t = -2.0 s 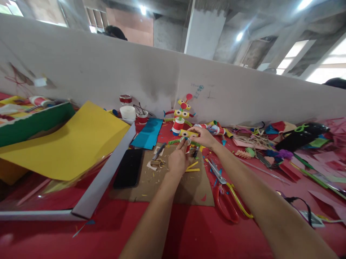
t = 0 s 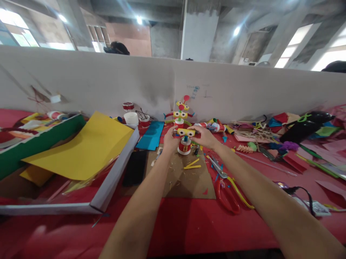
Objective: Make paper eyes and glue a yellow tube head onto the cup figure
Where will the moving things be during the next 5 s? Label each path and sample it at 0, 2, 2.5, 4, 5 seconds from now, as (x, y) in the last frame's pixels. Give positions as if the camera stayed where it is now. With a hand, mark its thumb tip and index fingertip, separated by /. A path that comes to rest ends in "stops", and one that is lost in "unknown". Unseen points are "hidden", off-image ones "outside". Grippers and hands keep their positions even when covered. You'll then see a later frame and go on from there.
folded yellow paper strip: (192, 163) (192, 163) (192, 163) (174, 158) (183, 159)
left hand: (181, 139)/(179, 127) (181, 138)/(177, 125) (160, 143)/(157, 132) (178, 161)/(179, 152) (186, 161)/(185, 161)
right hand: (191, 138)/(187, 129) (189, 136)/(187, 123) (209, 130)/(206, 129) (191, 159)/(189, 158) (188, 162)/(187, 164)

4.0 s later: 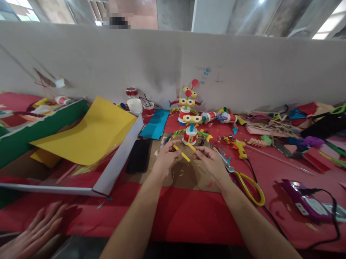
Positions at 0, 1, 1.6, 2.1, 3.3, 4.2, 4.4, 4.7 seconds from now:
scissors with red and yellow handles: (231, 171) (231, 171) (231, 171) (231, 171) (231, 170) (223, 186) (215, 186) (215, 185)
folded yellow paper strip: (177, 148) (187, 150) (189, 151) (186, 151) (189, 153) (188, 151) stops
left hand: (182, 151)/(183, 142) (189, 153)/(189, 152) (188, 151)/(187, 152) (188, 150)/(187, 153) (193, 156)/(192, 157) (192, 156)/(189, 155) stops
right hand: (195, 151)/(193, 149) (192, 154)/(190, 155) (190, 156)/(189, 154) (192, 155)/(188, 156) (237, 182)/(236, 177) (222, 210)/(229, 184) (212, 209)/(221, 183) (213, 206)/(220, 182)

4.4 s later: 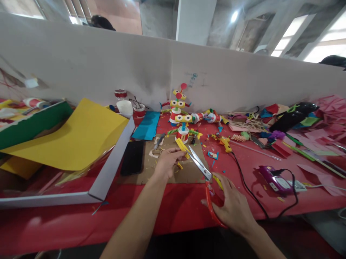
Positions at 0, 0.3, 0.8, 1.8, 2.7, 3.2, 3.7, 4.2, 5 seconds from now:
scissors with red and yellow handles: (209, 177) (208, 176) (206, 175) (205, 175) (205, 173) (205, 174) (205, 173) (205, 172) (216, 165)
left hand: (187, 152)/(184, 152) (186, 152)/(183, 152) (186, 153)/(185, 152) (185, 151)/(184, 151) (188, 153)/(187, 155) (185, 149)/(185, 150) (185, 150)/(186, 152) (186, 152)/(188, 152) (182, 148)/(178, 147)
right hand: (207, 198)/(213, 174) (208, 195)/(212, 173) (206, 193)/(210, 173) (209, 189)/(208, 173) (209, 186)/(207, 169) (210, 186)/(208, 170) (211, 188)/(209, 171) (210, 184)/(206, 169) (213, 163)/(210, 154)

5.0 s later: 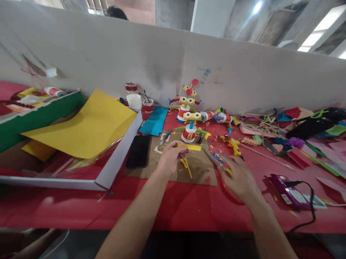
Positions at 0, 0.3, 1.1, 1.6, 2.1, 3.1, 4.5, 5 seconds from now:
folded yellow paper strip: (190, 147) (190, 148) (130, 180) (136, 182) (185, 161) (190, 150) (190, 149) (188, 147)
left hand: (188, 147)/(184, 145) (188, 148)/(187, 146) (126, 180)/(122, 179) (127, 183)/(126, 184) (175, 158)/(179, 157) (190, 150)/(190, 148) (187, 148)/(188, 149) (184, 146)/(184, 146)
right hand: (219, 165)/(217, 156) (195, 147)/(193, 146) (151, 146)/(152, 141) (148, 148)/(151, 141) (159, 146)/(153, 146) (190, 150)/(189, 147) (192, 149)/(191, 151) (193, 148)/(192, 149)

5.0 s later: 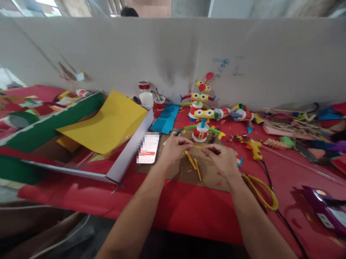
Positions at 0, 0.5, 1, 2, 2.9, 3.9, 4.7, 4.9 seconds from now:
folded yellow paper strip: (198, 147) (197, 145) (191, 136) (194, 145) (194, 143) (195, 147) stops
left hand: (194, 146)/(194, 146) (193, 144)/(194, 143) (183, 136)/(184, 134) (197, 145)/(195, 147) (197, 146)/(194, 142) (195, 152)/(196, 145) (198, 149)/(197, 147) (198, 149)/(198, 148)
right hand: (204, 149)/(203, 150) (206, 147)/(205, 148) (196, 161)/(195, 162) (200, 149)/(196, 150) (200, 150)/(196, 144) (200, 152)/(197, 148) (200, 151)/(198, 151) (200, 151)/(199, 152)

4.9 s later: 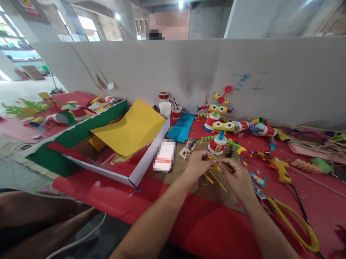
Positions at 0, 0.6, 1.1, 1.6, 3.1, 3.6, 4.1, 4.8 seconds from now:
scissors with red and yellow handles: (262, 196) (262, 196) (262, 196) (262, 196) (262, 196) (262, 194) (273, 198) (246, 188)
folded yellow paper strip: (215, 160) (214, 159) (214, 160) (213, 160) (214, 157) (214, 156) stops
right hand: (219, 163)/(217, 164) (217, 164)/(216, 164) (218, 164)/(218, 161) (219, 164)/(218, 161) (231, 177)/(231, 180) (280, 219)/(273, 202) (272, 226)/(276, 196) (244, 208)/(248, 185)

